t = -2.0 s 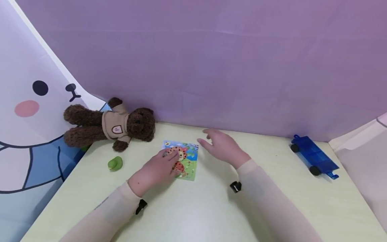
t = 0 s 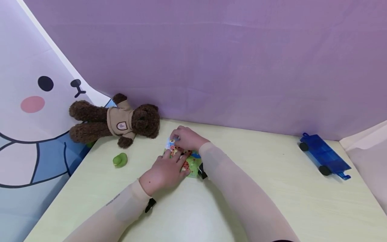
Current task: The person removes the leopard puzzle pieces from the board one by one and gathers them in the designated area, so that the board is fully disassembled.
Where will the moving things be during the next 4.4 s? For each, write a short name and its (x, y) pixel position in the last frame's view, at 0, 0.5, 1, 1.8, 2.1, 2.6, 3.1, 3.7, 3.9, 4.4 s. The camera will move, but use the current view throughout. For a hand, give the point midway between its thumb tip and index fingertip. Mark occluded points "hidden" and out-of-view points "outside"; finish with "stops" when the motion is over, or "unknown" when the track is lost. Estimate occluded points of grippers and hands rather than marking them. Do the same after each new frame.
blue and orange leopard-ear puzzle piece: (172, 146) (172, 146) (172, 146) (172, 146) (172, 146) (172, 146) (172, 146) (173, 144) (174, 143) (180, 140)
right hand: (171, 142) (172, 140) (170, 138) (168, 141) (167, 141) (170, 141) (170, 142) (170, 139) (170, 138) (178, 133)

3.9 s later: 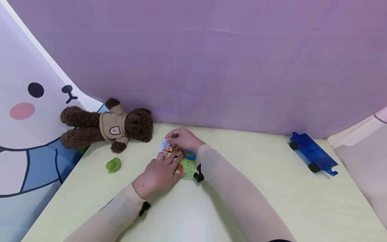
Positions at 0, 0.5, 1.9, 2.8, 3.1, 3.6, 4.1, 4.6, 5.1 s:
blue and orange leopard-ear puzzle piece: (167, 146) (174, 143) (217, 150) (216, 154) (217, 154) (217, 154) hidden hidden hidden
right hand: (164, 141) (171, 136) (216, 146) (214, 149) (213, 145) (191, 133) (176, 140) (173, 149) (173, 150)

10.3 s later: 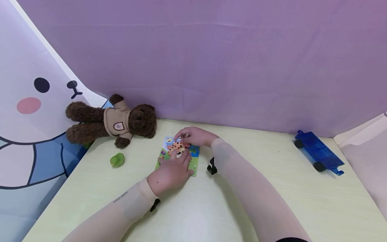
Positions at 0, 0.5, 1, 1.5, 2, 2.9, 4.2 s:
orange spotted leopard-head puzzle piece: (179, 144) (180, 142) (188, 136) (216, 137) (233, 147) (235, 152) (238, 152)
right hand: (177, 141) (178, 137) (185, 132) (214, 133) (231, 144) (232, 148) (221, 136)

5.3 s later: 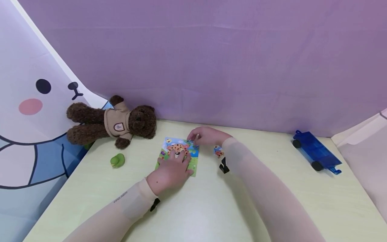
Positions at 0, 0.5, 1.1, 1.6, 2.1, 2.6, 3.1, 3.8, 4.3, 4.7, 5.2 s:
blue and green puzzle piece: (192, 148) (192, 148) (192, 148) (192, 148) (192, 148) (192, 148) (192, 146) (209, 138) (234, 141) (251, 151) (255, 157)
right hand: (189, 143) (187, 142) (187, 141) (186, 143) (181, 144) (185, 143) (187, 144) (207, 133) (233, 136) (248, 144) (251, 152)

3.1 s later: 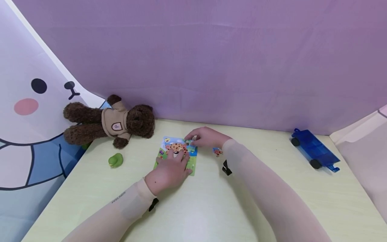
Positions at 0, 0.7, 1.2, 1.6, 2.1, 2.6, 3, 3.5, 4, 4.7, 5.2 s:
blue and green puzzle piece: (191, 145) (208, 137) (233, 140) (250, 150) (254, 156) stops
right hand: (186, 143) (206, 132) (231, 135) (247, 143) (249, 151) (249, 150) (247, 148) (248, 146) (241, 137) (187, 138) (168, 139)

